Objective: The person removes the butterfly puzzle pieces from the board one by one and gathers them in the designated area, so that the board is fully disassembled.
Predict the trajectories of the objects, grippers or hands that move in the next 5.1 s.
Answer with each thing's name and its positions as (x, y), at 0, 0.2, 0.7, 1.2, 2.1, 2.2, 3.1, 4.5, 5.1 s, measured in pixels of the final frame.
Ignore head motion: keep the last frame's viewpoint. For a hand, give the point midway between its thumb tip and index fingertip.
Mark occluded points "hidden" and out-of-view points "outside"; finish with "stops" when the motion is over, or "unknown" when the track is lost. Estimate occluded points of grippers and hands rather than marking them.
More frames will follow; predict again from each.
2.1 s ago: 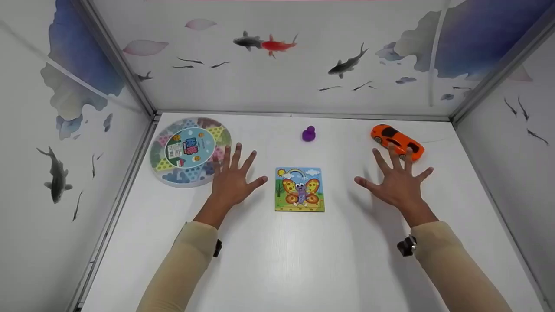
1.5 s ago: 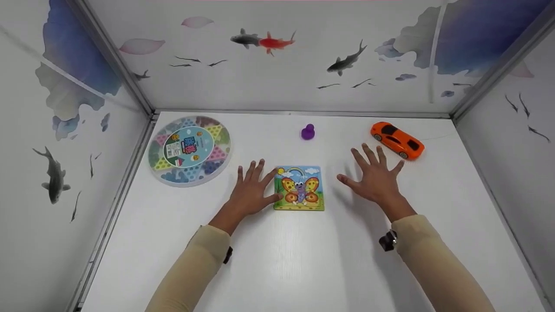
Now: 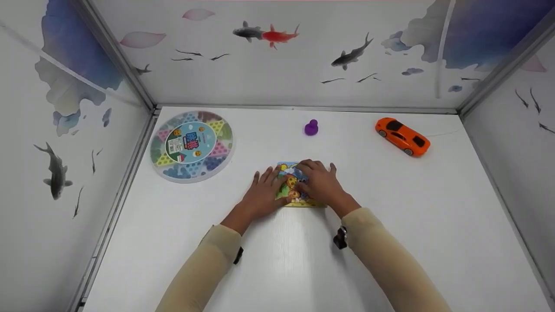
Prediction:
puzzle piece with yellow sun: (286, 169) (286, 169) (286, 169) (286, 169) (285, 169) (285, 169) (285, 169) (288, 169) (320, 167)
right hand: (300, 175) (296, 176) (291, 174) (288, 172) (288, 170) (288, 170) (289, 171) (295, 172) (321, 172)

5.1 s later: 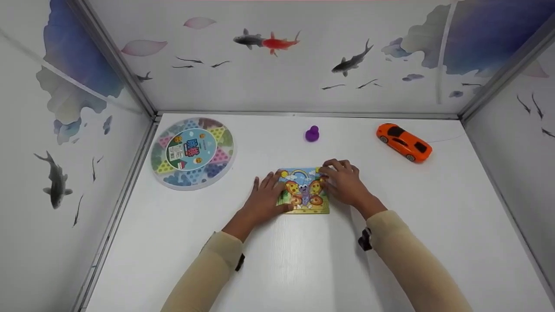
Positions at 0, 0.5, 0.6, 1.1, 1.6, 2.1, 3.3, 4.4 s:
puzzle piece with yellow sun: (322, 173) (338, 175) (339, 174) (338, 176) (339, 176) (338, 175) hidden (340, 176)
right hand: (323, 178) (339, 178) (340, 178) (340, 180) (340, 179) (340, 180) (311, 180) (303, 177)

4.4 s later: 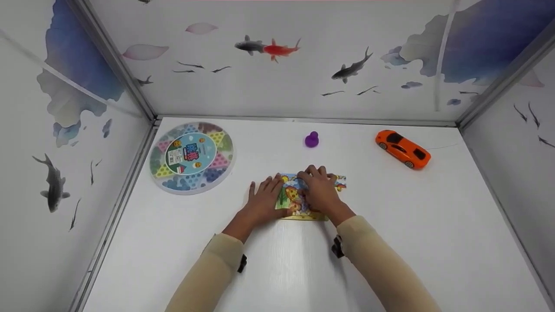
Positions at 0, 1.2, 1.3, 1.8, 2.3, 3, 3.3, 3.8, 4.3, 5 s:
blue puzzle piece with rainbow: (298, 181) (297, 181) (297, 181) (297, 181) (299, 181) (329, 179) (349, 179) (356, 183) stops
right hand: (302, 182) (303, 183) (303, 183) (301, 183) (304, 182) (331, 182) (350, 181) (358, 184) stops

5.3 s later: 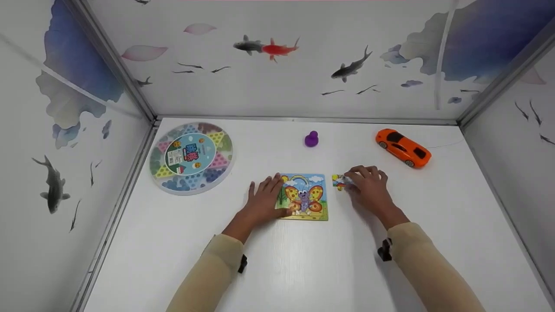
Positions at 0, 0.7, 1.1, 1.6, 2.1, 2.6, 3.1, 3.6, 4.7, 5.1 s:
puzzle piece with cloud and wing tip: (316, 181) (316, 181) (316, 181) (316, 181) (313, 181) (314, 181) (314, 181) (313, 181) (324, 182) (341, 181)
right hand: (348, 182) (323, 185) (319, 184) (317, 183) (315, 183) (316, 183) (315, 183) (314, 188) (324, 189) (341, 187)

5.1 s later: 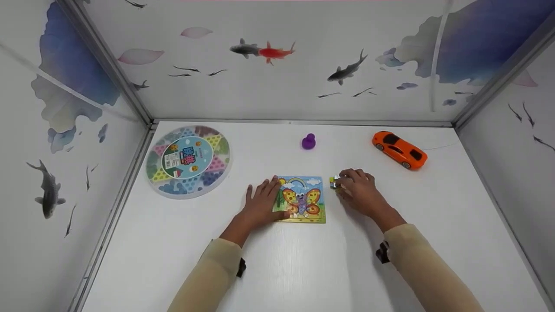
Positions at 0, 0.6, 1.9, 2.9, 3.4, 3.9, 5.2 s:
puzzle piece with cloud and wing tip: (338, 183) (367, 184) (369, 184) stops
right hand: (339, 189) (367, 190) (371, 191) (363, 184) (316, 194) (291, 202) (283, 194)

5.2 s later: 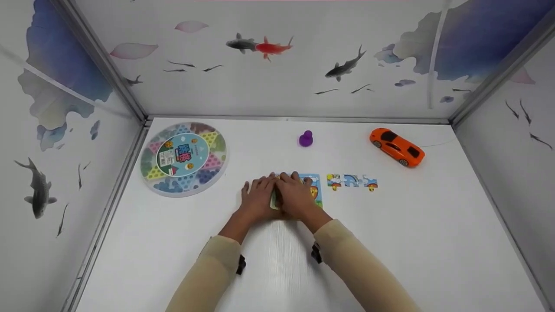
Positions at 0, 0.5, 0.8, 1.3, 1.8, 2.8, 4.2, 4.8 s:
puzzle piece with green tree and wing: (278, 195) (278, 195) (278, 195) (278, 195) (279, 194) (300, 194) (334, 200) (334, 199)
right hand: (280, 192) (280, 192) (280, 191) (282, 193) (281, 194) (299, 192) (333, 204) (333, 204)

